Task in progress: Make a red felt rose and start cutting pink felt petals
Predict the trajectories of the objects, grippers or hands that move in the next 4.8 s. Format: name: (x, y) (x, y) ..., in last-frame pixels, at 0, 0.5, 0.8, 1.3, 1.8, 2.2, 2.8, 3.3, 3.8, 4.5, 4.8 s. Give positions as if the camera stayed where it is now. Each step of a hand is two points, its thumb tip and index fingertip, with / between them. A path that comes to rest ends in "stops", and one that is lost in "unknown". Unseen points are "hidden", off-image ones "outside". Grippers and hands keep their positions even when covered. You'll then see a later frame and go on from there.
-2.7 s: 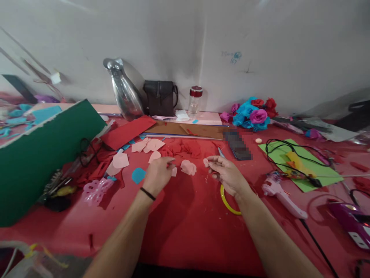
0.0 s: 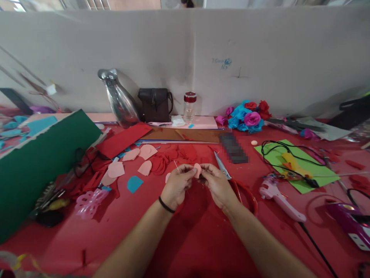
small pink felt petal: (197, 170) (213, 162) (203, 172) stops
pink felt petal stack: (131, 154) (131, 154) (131, 154) (131, 154) (131, 154) (131, 154) (134, 155) (145, 154) (174, 172) (153, 184) (153, 184)
left hand: (199, 169)/(194, 172) (173, 162)/(174, 162) (169, 171)/(175, 172) (163, 167)/(170, 165) (135, 166)/(137, 163) (124, 167)/(128, 160) (132, 159)/(134, 158) (149, 157)/(149, 154) (170, 173)/(175, 166) (134, 162)/(136, 162) (135, 166)/(138, 163)
right hand: (199, 169)/(198, 169) (211, 163)/(213, 162) (203, 173)/(203, 173) (212, 169)/(206, 166) (210, 169)/(207, 168) (209, 170)/(206, 169) (208, 169)/(205, 169) (207, 171)/(203, 171) stops

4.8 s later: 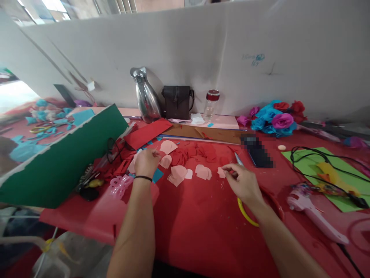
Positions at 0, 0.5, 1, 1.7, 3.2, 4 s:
pink felt petal: (165, 161) (165, 156) (179, 173) stops
thin wooden toothpick: hidden hidden hidden hidden (207, 145) (191, 142)
left hand: (157, 157)/(159, 155) (165, 157)/(163, 156) (156, 154)/(161, 150) (151, 149)/(152, 149) (211, 150)/(214, 151) (192, 148)/(193, 145)
right hand: (226, 172)/(222, 171) (227, 171)/(223, 170) (226, 171)/(222, 171) (228, 170)/(224, 170) (226, 170)/(222, 173) (229, 164)/(231, 162)

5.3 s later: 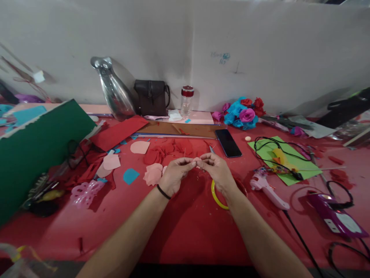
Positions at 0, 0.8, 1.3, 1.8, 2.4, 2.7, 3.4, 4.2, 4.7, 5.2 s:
pink hot glue gun: (267, 189) (267, 189) (267, 189) (267, 189) (267, 189) (267, 189) (261, 179) (248, 193) (224, 199) (219, 198)
small pink felt petal: (197, 161) (195, 162) (199, 160) (199, 161) (197, 164) (197, 171) (195, 178) (196, 183) stops
left hand: (199, 164)/(196, 163) (198, 164)/(196, 166) (198, 162)/(198, 157) (198, 163)/(198, 161) (200, 166)/(198, 165) (200, 173)/(199, 174) (197, 177)/(194, 179) (196, 182)/(195, 184) stops
right hand: (196, 162)/(201, 159) (195, 162)/(194, 163) (200, 158)/(199, 158) (200, 159)/(199, 158) (195, 168)/(195, 162) (198, 174)/(197, 163) (263, 191)/(263, 181) (235, 198)/(235, 204) (215, 205)/(208, 192) (212, 204)/(207, 193)

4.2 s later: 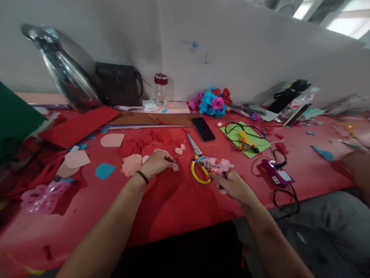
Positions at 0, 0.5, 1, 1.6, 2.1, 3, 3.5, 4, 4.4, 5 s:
pink hot glue gun: (219, 166) (199, 175) (196, 175) (197, 176) (198, 176) (196, 177) (212, 165) (225, 156) (232, 160) (232, 160)
small pink felt petal: (176, 168) (175, 169) (174, 168) (175, 169) (174, 169) (174, 169) (173, 166) (167, 154) (171, 159) (175, 156)
thin wooden toothpick: (173, 159) hidden hidden hidden hidden hidden hidden (164, 146) (168, 146) (173, 146)
left hand: (176, 167)/(175, 169) (174, 167)/(175, 168) (174, 169)/(175, 168) (174, 168)/(175, 170) (175, 169)/(175, 170) (174, 169)/(175, 169) (171, 165)/(172, 167) (167, 153)/(167, 153) (165, 159)/(170, 152) (170, 153)/(173, 149)
right hand: (209, 172)/(210, 179) (193, 182)/(187, 173) (191, 182)/(186, 175) (192, 183)/(188, 176) (192, 183)/(193, 183) (190, 181)/(194, 183) unknown

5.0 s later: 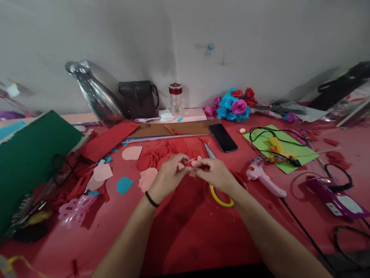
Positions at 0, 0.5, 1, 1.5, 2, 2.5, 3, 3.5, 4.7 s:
small pink felt petal: (193, 171) (197, 161) (197, 162) (197, 162) (195, 164) stops
thin wooden toothpick: (190, 161) hidden hidden hidden (187, 174) hidden hidden hidden hidden
left hand: (187, 169)/(190, 164) (194, 165)/(195, 159) (193, 165)/(196, 162) (193, 166)/(197, 165) (195, 164)/(195, 171) (196, 169)/(194, 172) (192, 169)/(194, 172) stops
right hand: (195, 172)/(193, 174) (201, 158)/(199, 159) (199, 160)/(198, 160) (198, 161)/(198, 161) (198, 166)/(198, 165) (197, 167)/(198, 166) (195, 165)/(196, 166) (196, 167)/(198, 169) (194, 169)/(195, 169)

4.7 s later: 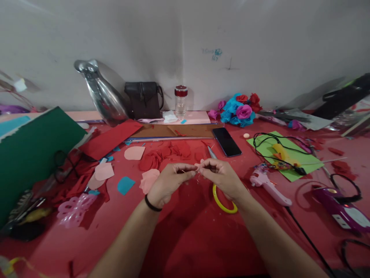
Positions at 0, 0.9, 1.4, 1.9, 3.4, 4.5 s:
small pink felt petal: (198, 168) (198, 168) (198, 167) (198, 167) (188, 171) (188, 171)
thin wooden toothpick: hidden (185, 173) (186, 173) (186, 173) (187, 163) (186, 163)
left hand: (198, 174)/(199, 174) (199, 176)/(196, 175) (200, 179)/(197, 174) (200, 179)/(197, 177) (194, 169)/(189, 169) (195, 171)/(189, 169)
right hand: (198, 172)/(199, 172) (198, 171)/(198, 172) (198, 171)/(198, 172) (198, 172)/(198, 173) (188, 183)/(186, 181) (187, 181)/(185, 181)

